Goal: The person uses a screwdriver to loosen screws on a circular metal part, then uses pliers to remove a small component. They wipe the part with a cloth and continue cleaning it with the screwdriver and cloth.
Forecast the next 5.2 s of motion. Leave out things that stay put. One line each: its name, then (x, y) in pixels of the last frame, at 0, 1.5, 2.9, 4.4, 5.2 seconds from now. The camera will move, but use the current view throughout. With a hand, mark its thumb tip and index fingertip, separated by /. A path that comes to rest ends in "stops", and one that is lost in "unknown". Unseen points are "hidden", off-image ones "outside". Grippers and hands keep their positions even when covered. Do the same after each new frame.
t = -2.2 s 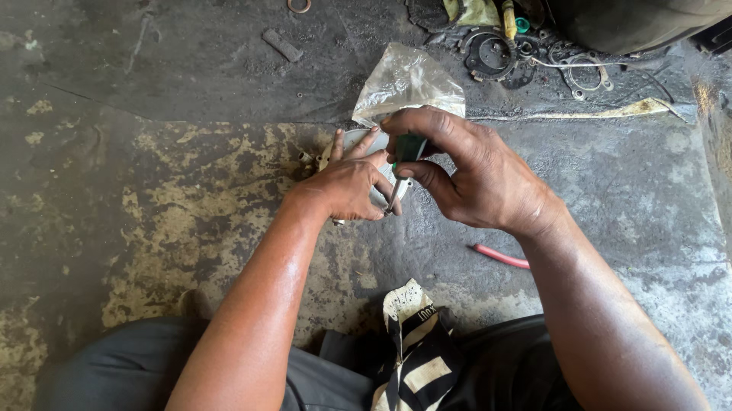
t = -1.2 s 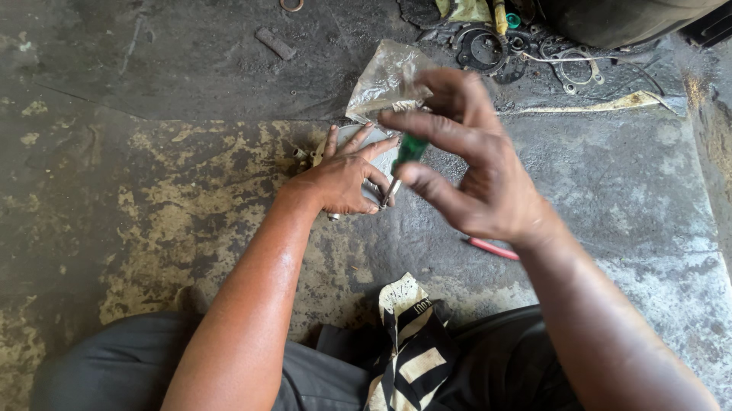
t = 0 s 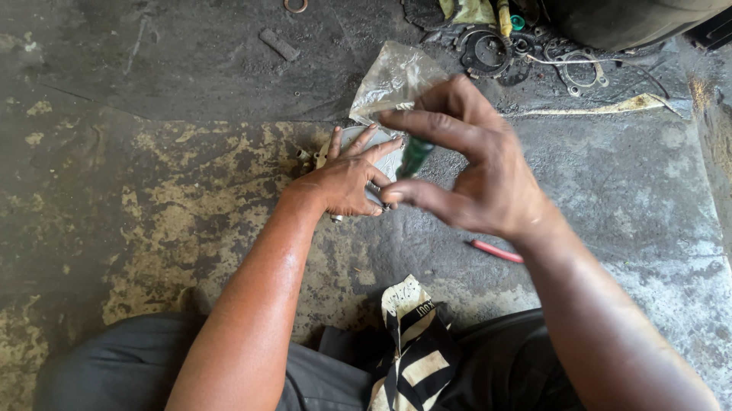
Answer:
right hand: (384, 205)/(378, 123) (401, 184)/(397, 130) (393, 183)/(384, 122) (404, 179)/(380, 121) (396, 187)/(389, 151)

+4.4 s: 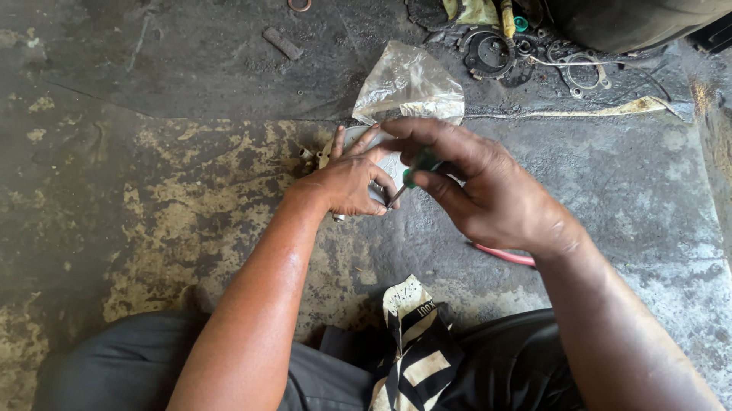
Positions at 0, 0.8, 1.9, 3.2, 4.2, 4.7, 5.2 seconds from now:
green-handled screwdriver: (415, 171) (408, 172) (408, 186) (468, 114) (448, 115) (443, 115) (454, 118)
left hand: (380, 222)/(385, 211) (380, 223)/(386, 209) (379, 222)/(390, 214) (401, 222)/(418, 158) (403, 220)/(411, 161) stops
right hand: (407, 183)/(385, 126) (399, 190)/(392, 155) (427, 122)/(414, 168) (474, 99)/(512, 53) (460, 104)/(462, 50) (440, 115)/(449, 53) (445, 107)/(469, 54)

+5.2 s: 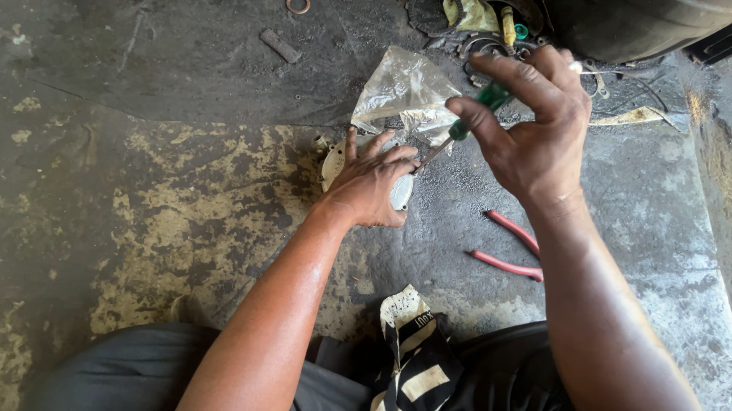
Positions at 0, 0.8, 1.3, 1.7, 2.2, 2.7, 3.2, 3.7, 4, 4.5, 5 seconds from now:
green-handled screwdriver: (461, 127) (455, 126) (456, 131) (451, 125) (454, 132) (451, 121) (455, 131) (446, 126) (446, 126) (446, 130) (452, 136)
right hand: (453, 115)/(480, 61) (480, 122)/(477, 49) (447, 122)/(473, 65) (466, 118)/(468, 53) (443, 123)/(467, 66) (458, 110)/(468, 41) (447, 121)/(468, 67) (437, 120)/(454, 58) (443, 112)/(443, 59) (433, 100)/(448, 73) (504, 43)/(478, 104)

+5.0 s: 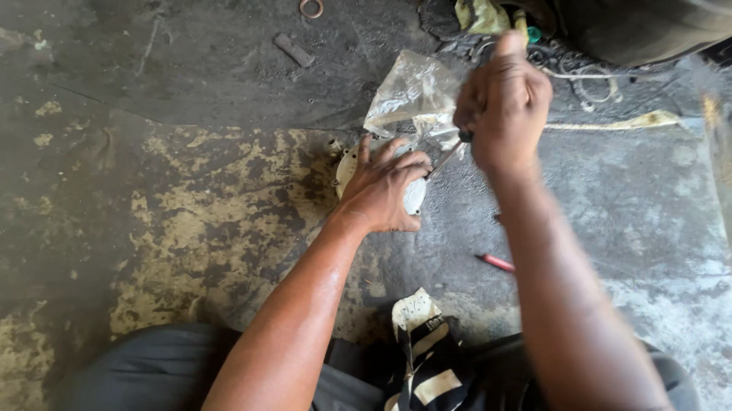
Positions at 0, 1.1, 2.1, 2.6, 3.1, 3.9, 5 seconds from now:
green-handled screwdriver: (463, 137) (455, 154) (459, 140) (452, 150) (462, 145) (493, 116) (442, 119)
right hand: (516, 47)/(489, 106) (553, 52)/(503, 83) (479, 82)/(488, 139) (538, 65)/(492, 92) (485, 76)/(494, 127) (490, 73)/(457, 116) (410, 109)/(414, 134)

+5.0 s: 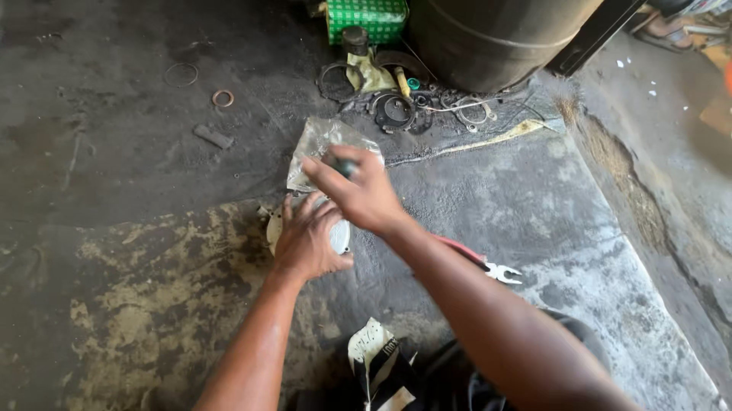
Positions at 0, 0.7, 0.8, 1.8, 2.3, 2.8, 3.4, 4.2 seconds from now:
green-handled screwdriver: (342, 170) (419, 261) (423, 259) (385, 190) (369, 172) (359, 183) (368, 180) (350, 182)
left hand: (350, 262)/(345, 210) (309, 221)/(296, 193) (306, 220)/(294, 193) (324, 279)/(314, 204) (344, 253)/(325, 193) (348, 248)/(348, 221) (346, 261)/(341, 206) (360, 223)/(343, 202)
right hand: (311, 169)/(324, 187) (325, 277)/(357, 274) (330, 271)/(356, 271) (380, 202)/(366, 174) (367, 154)/(374, 117) (350, 171)/(351, 132) (346, 203)/(341, 143) (339, 202)/(334, 148)

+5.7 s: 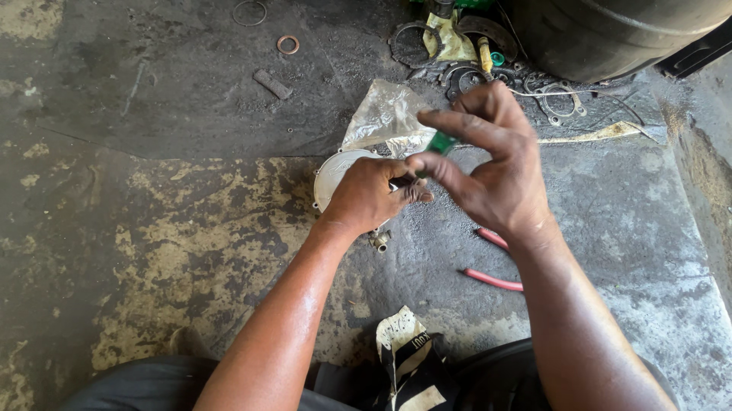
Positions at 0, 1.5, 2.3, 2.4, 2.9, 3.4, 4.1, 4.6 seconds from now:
green-handled screwdriver: (435, 152) (423, 159) (421, 159) (421, 161) (441, 161) (422, 167) (420, 167) (423, 173)
left hand: (430, 198)/(417, 190) (425, 191)/(426, 185) (424, 189)/(426, 184) (421, 199)/(419, 181) (395, 239)/(373, 155) (393, 225)/(376, 153) stops
right hand: (417, 159)/(420, 115) (414, 155)/(413, 114) (416, 153)/(407, 113) (412, 154)/(407, 121) (455, 130)/(444, 133) (455, 97)/(430, 133) (440, 106)/(440, 155) (484, 97)/(454, 127)

